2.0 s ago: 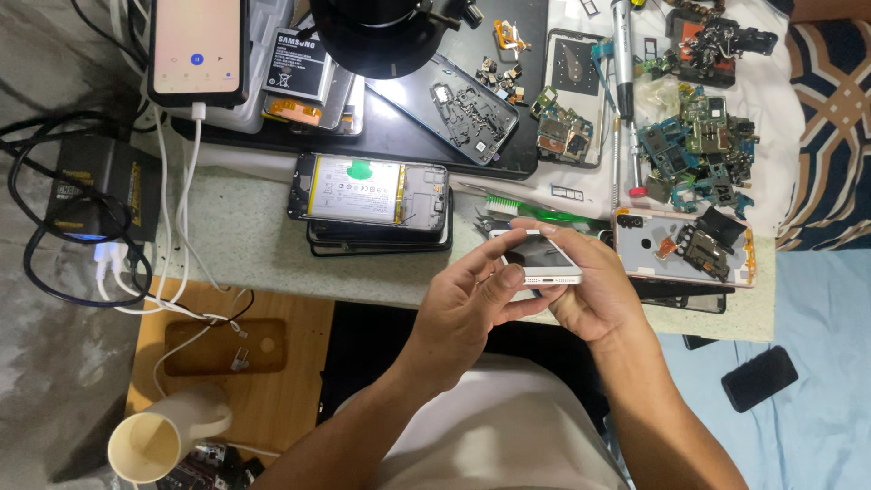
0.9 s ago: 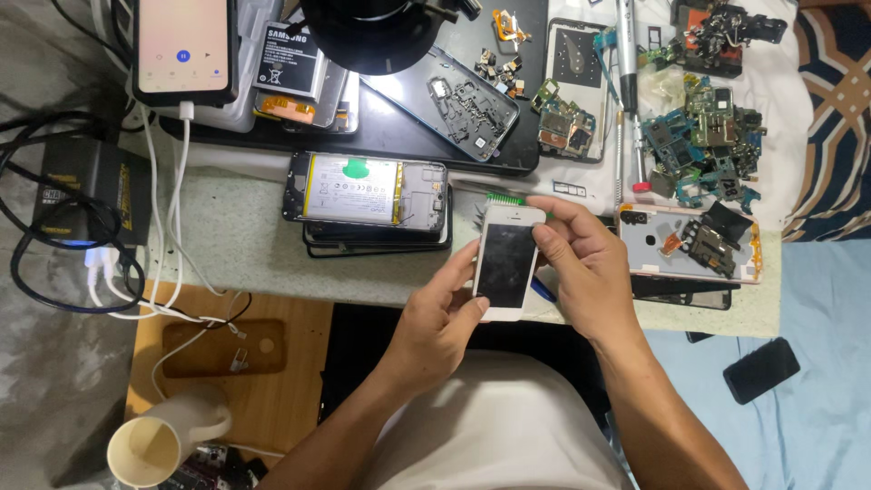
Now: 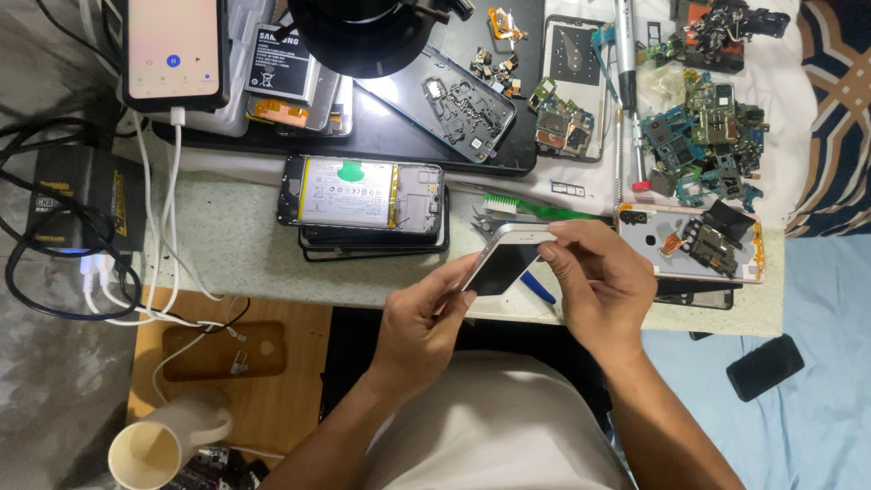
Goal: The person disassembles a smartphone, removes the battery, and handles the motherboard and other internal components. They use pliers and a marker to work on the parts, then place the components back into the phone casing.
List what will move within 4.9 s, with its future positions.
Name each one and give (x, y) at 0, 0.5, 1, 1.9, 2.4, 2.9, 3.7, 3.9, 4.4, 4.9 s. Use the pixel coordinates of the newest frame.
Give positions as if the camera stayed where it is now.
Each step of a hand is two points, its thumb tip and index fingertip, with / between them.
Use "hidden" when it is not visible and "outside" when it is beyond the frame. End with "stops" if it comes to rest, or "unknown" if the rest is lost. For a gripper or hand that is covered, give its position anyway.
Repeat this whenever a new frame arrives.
white smartphone: (505, 263) (504, 263) (535, 250) (516, 274) (399, 287) (227, 271) (209, 237) stops
opened black phone frame: (361, 195) (361, 195) (361, 195) (361, 195) (361, 195) (361, 195) (359, 202) (362, 199) (385, 228) (460, 268)
white battery with yellow edges and green tab: (348, 193) (348, 193) (348, 193) (348, 193) (348, 193) (348, 193) (347, 199) (348, 197) (377, 230) (456, 286)
left hand: (470, 295)/(482, 258) (470, 295)/(480, 256) (496, 312)/(505, 268) (509, 333)/(505, 263) (410, 328)/(387, 278) (197, 283)/(184, 264) (263, 259)/(236, 240) (301, 242)/(271, 212) (342, 285)/(301, 242) (468, 346)/(457, 286)
right hand: (549, 248)/(560, 228) (550, 248)/(556, 227) (501, 291)/(562, 197) (500, 319)/(530, 211) (467, 341)/(471, 264) (465, 302)/(469, 265) (431, 197)/(444, 219) (432, 192)/(442, 214) (467, 207)/(466, 208) (486, 264)/(490, 189)

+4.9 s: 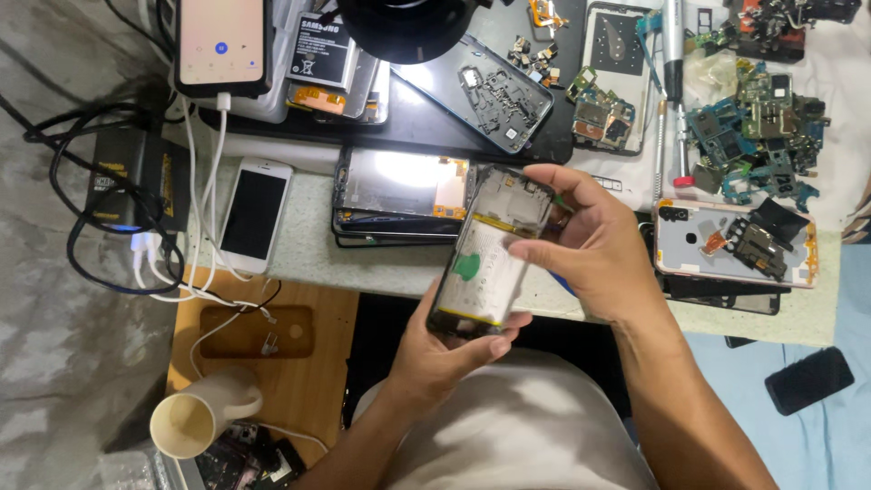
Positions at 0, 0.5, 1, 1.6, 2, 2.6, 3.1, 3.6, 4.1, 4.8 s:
opened black phone frame: (490, 255) (510, 248) (504, 223) (511, 221) (528, 227) (536, 224) (518, 214) (514, 208) (503, 212) (499, 211)
white battery with yellow edges and green tab: (485, 272) (514, 264) (516, 235) (519, 234) (536, 240) (543, 240) (527, 231) (524, 228) (512, 231) (507, 230)
left hand: (495, 333)/(486, 274) (459, 225)/(543, 223) (469, 231)/(535, 199) (510, 252)/(521, 196) (518, 264)/(529, 195) (521, 269)/(533, 192) (488, 238)/(533, 195) (477, 227)/(538, 187) (477, 218)/(535, 184) (455, 204)/(534, 182)
right hand: (517, 251)/(524, 176) (571, 231)/(593, 200) (512, 280)/(532, 240) (527, 278)/(542, 251) (545, 281)/(543, 261) (542, 279)/(553, 272) (523, 295)/(528, 282) (515, 295)/(525, 284) (534, 288)/(535, 260) (548, 261)/(559, 211)

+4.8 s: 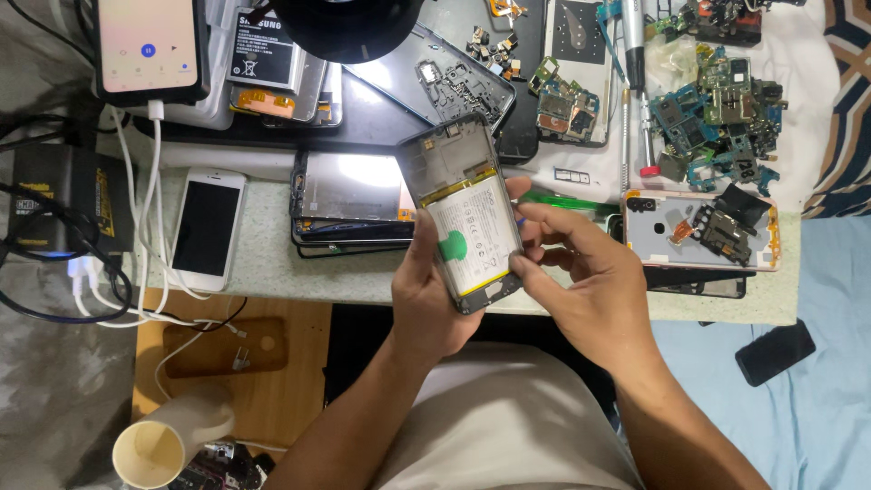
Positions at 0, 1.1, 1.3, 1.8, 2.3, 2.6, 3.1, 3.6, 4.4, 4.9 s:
opened black phone frame: (463, 215) (463, 221) (462, 222) (459, 223) (454, 219) (457, 222) (491, 228) (479, 231) (465, 230) (449, 229)
white battery with yellow edges and green tab: (472, 234) (471, 240) (470, 241) (468, 242) (465, 238) (468, 241) (498, 245) (489, 251) (477, 250) (464, 249)
left hand: (417, 211)/(497, 183) (420, 211)/(496, 191) (419, 212)/(498, 193) (424, 218)/(491, 194) (429, 232)/(477, 192) (443, 244)/(479, 194) (482, 267)/(505, 205) (464, 253)/(503, 203) (452, 257)/(479, 203) (426, 248)/(467, 197)
right hand: (517, 262)/(525, 211) (519, 268)/(513, 219) (515, 274)/(512, 222) (519, 269)/(512, 224) (513, 269)/(514, 238) (512, 266)/(517, 251) (520, 271)/(527, 257) (519, 271)/(528, 262) (516, 259)/(522, 253) (514, 263)/(520, 240)

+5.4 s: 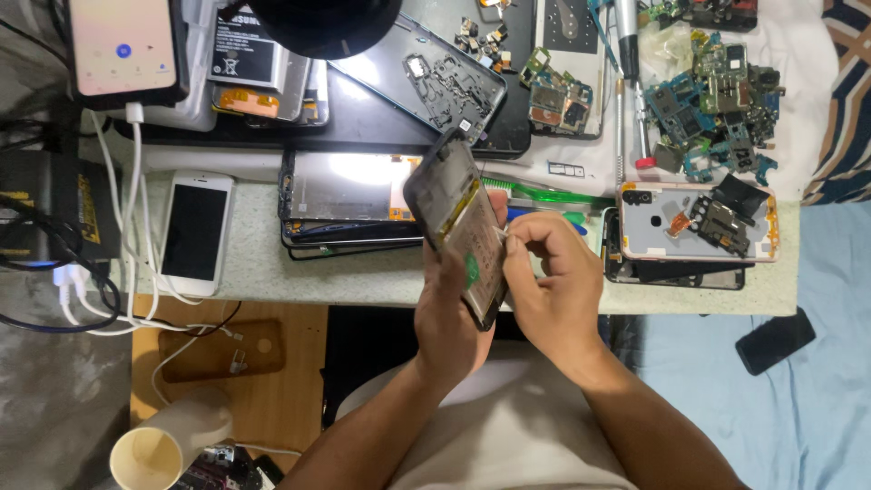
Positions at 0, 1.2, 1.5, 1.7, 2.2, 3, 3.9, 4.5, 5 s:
opened black phone frame: (457, 230) (483, 238) (470, 237) (468, 236) (458, 222) (472, 220) (486, 232) (474, 282) (474, 292)
white battery with yellow edges and green tab: (472, 249) (491, 259) (481, 256) (479, 255) (470, 242) (480, 236) (491, 250) (480, 292) (481, 300)
left hand: (445, 253)/(465, 195) (465, 260)/(496, 209) (440, 236)/(504, 208) (436, 235)/(498, 202) (430, 234)/(485, 194) (474, 250)/(477, 183) (467, 259)/(501, 209) (436, 288)/(499, 278) (432, 292)/(498, 285)
right hand: (511, 239)/(515, 233) (532, 227)/(535, 228) (530, 228)/(529, 232) (526, 225)/(523, 223) (537, 230)/(539, 217) (488, 290)/(490, 251) (476, 292)/(488, 298) (461, 328)/(470, 355) (461, 339)/(474, 366)

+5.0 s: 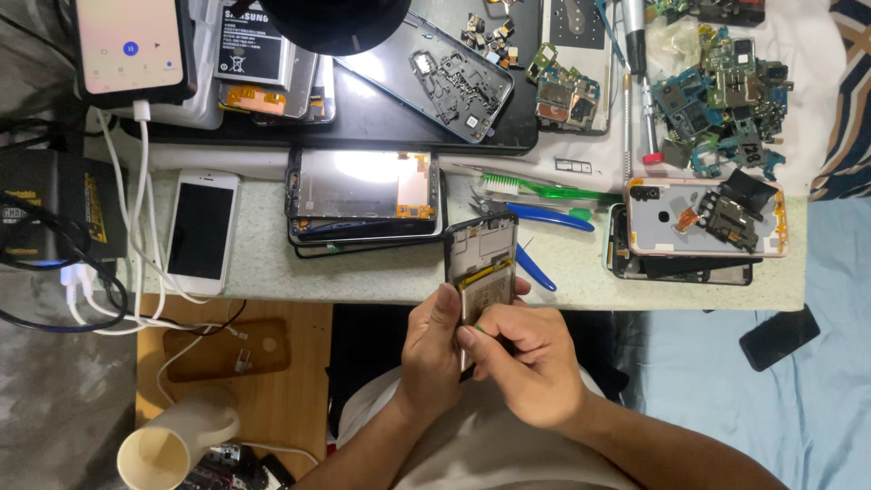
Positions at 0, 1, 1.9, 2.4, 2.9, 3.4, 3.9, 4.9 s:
opened black phone frame: (480, 286) (443, 279) (438, 268) (420, 274) (376, 285) stops
white battery with yellow edges and green tab: (487, 294) (520, 279) (539, 231) (515, 241) (522, 246) (521, 269) (501, 248) (485, 262)
left hand: (438, 285)/(504, 279) (392, 265)/(449, 256) (442, 285)/(447, 237) (438, 313)/(439, 271) (485, 293)/(461, 240) (506, 270)/(479, 279) (484, 248)/(468, 263) (448, 249)/(461, 238)
right hand: (467, 333)/(480, 360) (539, 291)/(560, 238) (545, 245)/(565, 212) (521, 255)/(537, 221) (525, 257)/(540, 223) (536, 255)/(542, 261) (511, 273)/(520, 238) (529, 256)/(526, 244)

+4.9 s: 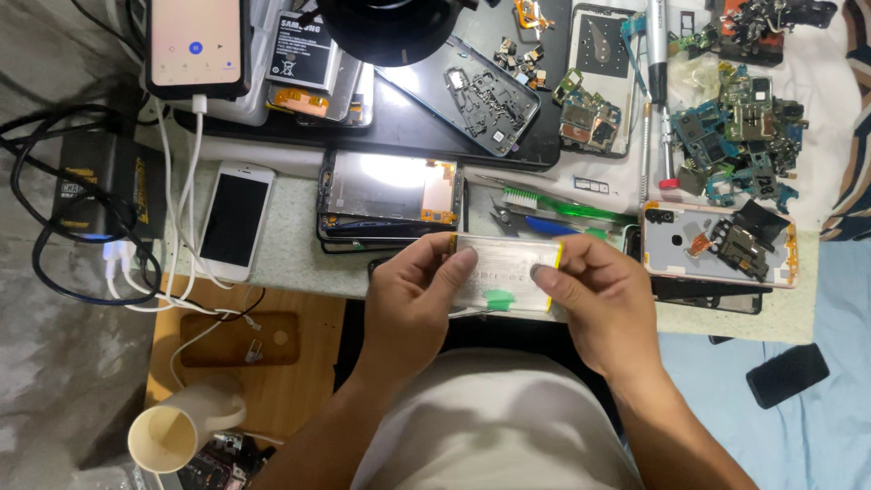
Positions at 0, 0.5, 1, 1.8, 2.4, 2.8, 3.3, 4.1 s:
opened black phone frame: (463, 302) (463, 302) (463, 302) (463, 302) (448, 282) (465, 295) (505, 297) (527, 236)
white battery with yellow edges and green tab: (506, 274) (495, 270) (369, 200) (299, 54) (312, 66) stops
left hand: (472, 258)/(484, 249) (474, 285)/(483, 275) (312, 221)/(356, 213) (353, 235)/(345, 209) (444, 326)/(440, 314) (469, 333)/(449, 348) (496, 349)/(466, 319) (482, 212)/(555, 214)
right hand: (547, 271)/(545, 260) (553, 259)/(546, 260) (417, 222)/(409, 213) (332, 78)/(334, 97) (527, 295)/(524, 293) (536, 319)/(514, 334) (583, 272)/(560, 290) (624, 216)/(602, 214)

